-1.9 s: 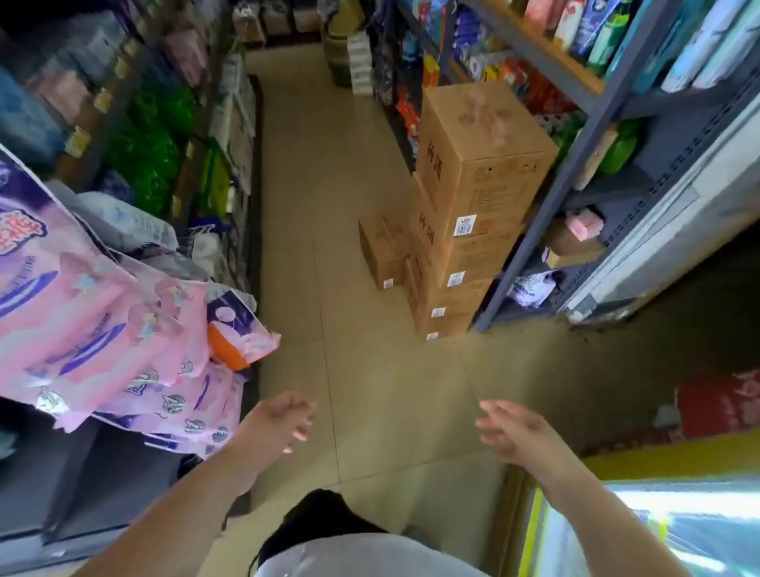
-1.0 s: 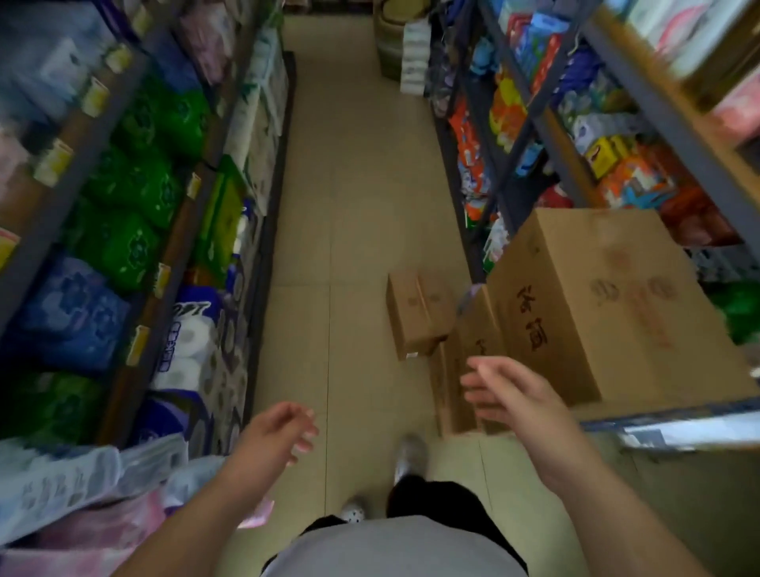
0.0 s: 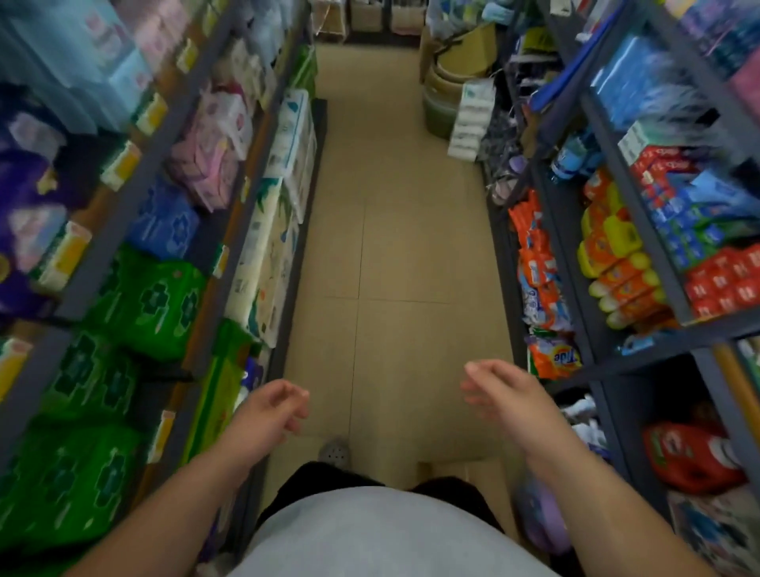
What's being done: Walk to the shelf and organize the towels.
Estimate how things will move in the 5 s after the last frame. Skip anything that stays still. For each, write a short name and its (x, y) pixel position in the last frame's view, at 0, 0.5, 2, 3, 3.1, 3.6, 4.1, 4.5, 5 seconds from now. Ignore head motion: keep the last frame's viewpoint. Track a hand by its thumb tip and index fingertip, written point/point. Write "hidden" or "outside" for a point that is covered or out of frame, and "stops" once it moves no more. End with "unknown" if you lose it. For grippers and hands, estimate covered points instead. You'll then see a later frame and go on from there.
left hand: (305, 392)/(307, 405) (365, 168)/(366, 178) outside outside outside outside outside outside outside
right hand: (467, 366)/(461, 374) (474, 208)/(469, 219) outside outside outside outside outside outside outside

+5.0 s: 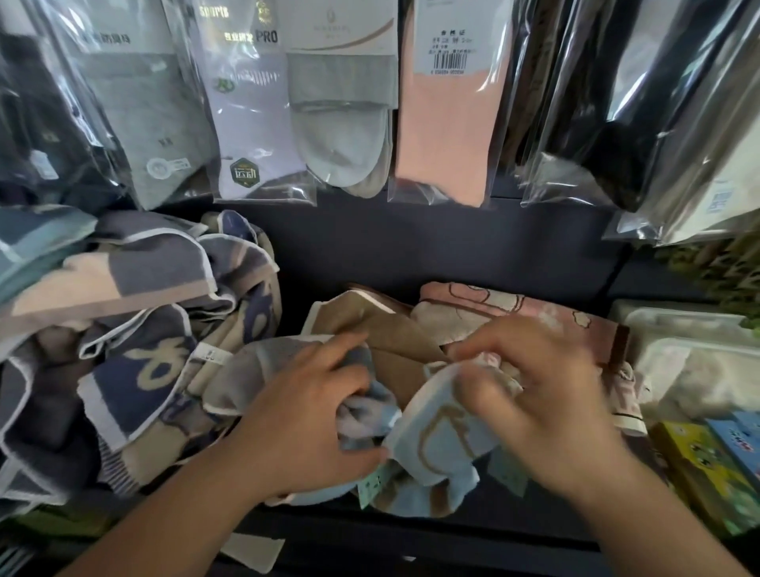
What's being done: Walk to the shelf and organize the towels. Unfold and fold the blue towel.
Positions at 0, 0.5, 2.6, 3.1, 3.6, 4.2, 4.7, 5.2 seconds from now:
blue and grey bear towel: (297, 387) (333, 402) (375, 358) (437, 378) (438, 394) (449, 402) (448, 388) (448, 418)
brown and light blue dotted towel: (427, 399) (455, 360) (420, 286) stops
brown and light blue towel with green tag: (410, 488) (376, 525) stops
left hand: (388, 456)/(361, 413) (319, 380)/(299, 363) (123, 323)/(131, 263) (293, 276)/(284, 268) (295, 367)/(265, 355) (275, 404)/(251, 412) (230, 339)/(232, 296) (258, 386)/(262, 388)
right hand: (455, 366)/(449, 352) (496, 375)/(494, 360) unknown

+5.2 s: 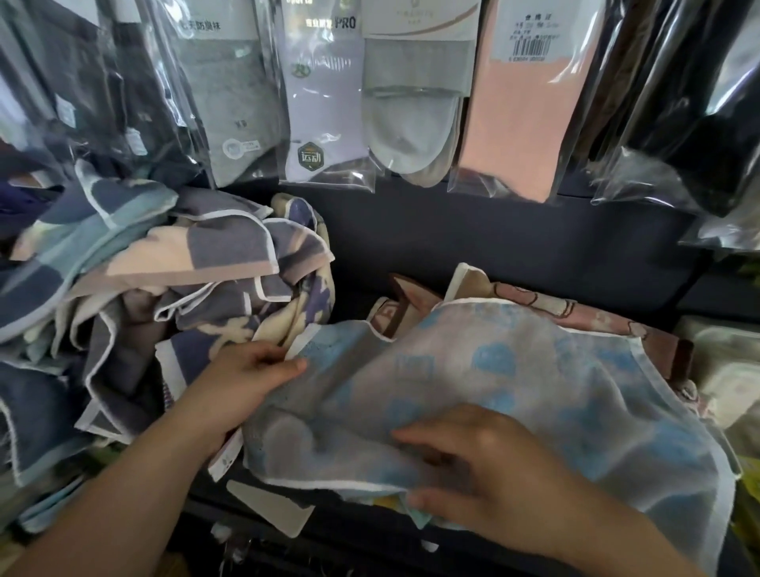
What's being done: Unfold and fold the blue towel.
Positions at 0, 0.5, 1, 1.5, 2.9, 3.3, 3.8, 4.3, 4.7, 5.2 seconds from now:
blue and grey bear towel: (487, 416) (483, 426) (475, 426) (437, 397) (517, 437) (531, 444) (525, 436) (518, 430) (519, 426) (505, 410)
left hand: (305, 361)/(308, 364) (308, 342)/(323, 348) (299, 335)/(313, 311) (246, 294)/(264, 280) (538, 311)/(529, 299) (554, 319)/(549, 317) (500, 302)/(475, 268) (456, 314)/(446, 325) (449, 308)/(451, 303) (453, 387)/(446, 353)
right hand: (407, 495)/(390, 434) (408, 417)/(403, 373) (367, 491)/(391, 373) (313, 427)/(354, 328) (622, 472)/(648, 519) (653, 499)/(652, 511) (629, 433)/(625, 403) (508, 388)/(530, 333) (497, 399)/(520, 340) (479, 405)/(496, 342)

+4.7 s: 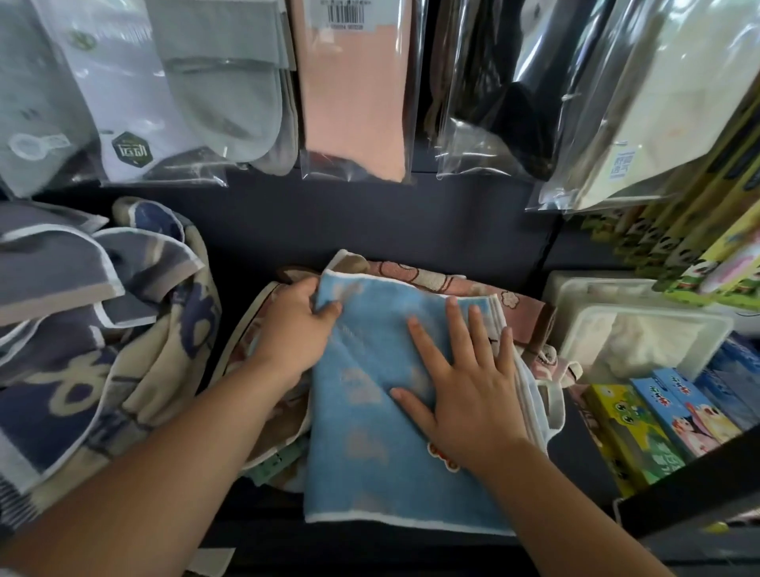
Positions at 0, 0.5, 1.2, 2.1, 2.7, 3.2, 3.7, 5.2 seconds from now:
blue and grey bear towel: (422, 404) (399, 394) (411, 399) (496, 407) (494, 413) (484, 412) (500, 431) (503, 423)
left hand: (340, 300)/(342, 294) (348, 382)/(338, 348) (335, 387)/(329, 348) (448, 301)/(441, 267) (453, 311)/(444, 288) (435, 509)/(431, 503) (436, 539)/(434, 546) (478, 318)/(473, 279)
right hand: (394, 384)/(411, 320) (377, 394)/(388, 327) (439, 456)/(431, 386) (510, 468)/(523, 446) (517, 514)/(510, 449) (451, 437)/(421, 386) (445, 425)/(421, 377) (512, 335)/(505, 329)

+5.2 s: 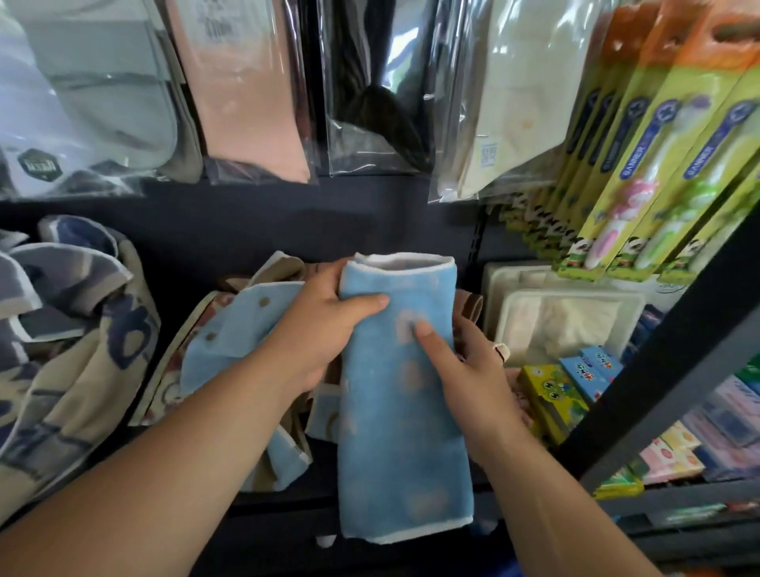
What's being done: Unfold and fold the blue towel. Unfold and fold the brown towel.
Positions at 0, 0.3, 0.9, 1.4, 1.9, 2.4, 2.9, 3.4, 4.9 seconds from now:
blue and grey bear towel: (401, 399) (409, 379) (427, 403) (438, 378) (458, 356) stops
brown and light blue dotted towel: (243, 333) (243, 333) (227, 355) (166, 381) (222, 392) (215, 361) (216, 352) (231, 371) (214, 397)
brown and light blue towel with green tag: (279, 458) (279, 458) (225, 469) (142, 489) (115, 490) (167, 344) stops
pink flower towel with brown border: (465, 307) (412, 303) (314, 296) (274, 311) (220, 279) stops
pink and cream letter-patterned towel: (166, 381) (166, 381) (354, 385) (343, 344) (348, 345) (348, 345) hidden hidden hidden
left hand: (388, 305)/(385, 270) (407, 286)/(411, 231) (383, 341)/(382, 300) (292, 351)/(298, 317) (173, 381)/(159, 323) (147, 373)/(135, 363) (156, 402)/(145, 356) (159, 297)/(132, 310) outside
right hand: (417, 319)/(422, 315) (436, 336)/(418, 327) (466, 348)/(457, 343) (441, 348)/(460, 308) (344, 336)/(361, 316) (307, 297)/(299, 307) (290, 255)/(284, 258) (309, 306)/(322, 290) (401, 212)/(411, 241)

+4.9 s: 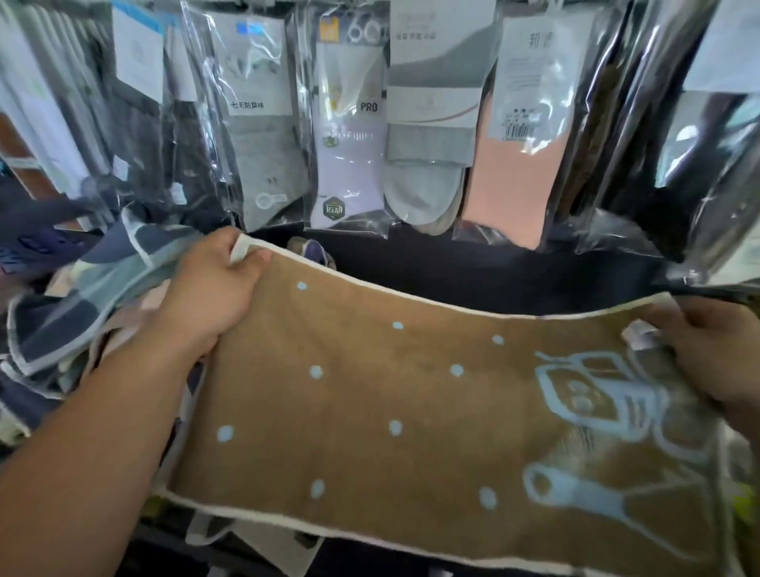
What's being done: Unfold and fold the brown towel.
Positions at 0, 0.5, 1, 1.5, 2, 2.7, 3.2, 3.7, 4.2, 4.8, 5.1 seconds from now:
brown and light blue dotted towel: (445, 422) (414, 410) (401, 406) (453, 400) (497, 416) (507, 431) (503, 434) (494, 425) (496, 428) (551, 429) (560, 436)
left hand: (264, 244)/(262, 258) (290, 293)/(275, 288) (242, 338)/(259, 334) (370, 298)/(397, 288) (555, 353)/(560, 358) (528, 354)/(511, 329) (514, 385)/(512, 347) (442, 384)/(425, 360) (445, 390)/(437, 384) (544, 383)/(551, 351) (602, 399)/(592, 377)
right hand: (635, 294)/(629, 320) (573, 341)/(592, 322) (379, 439)/(400, 355) (424, 391)/(427, 337) (555, 427)/(575, 386) (610, 467)/(587, 455) (602, 502)/(599, 476) (477, 424)/(483, 363) (458, 449)/(490, 376) (585, 388)/(552, 376) (595, 463)/(613, 432)

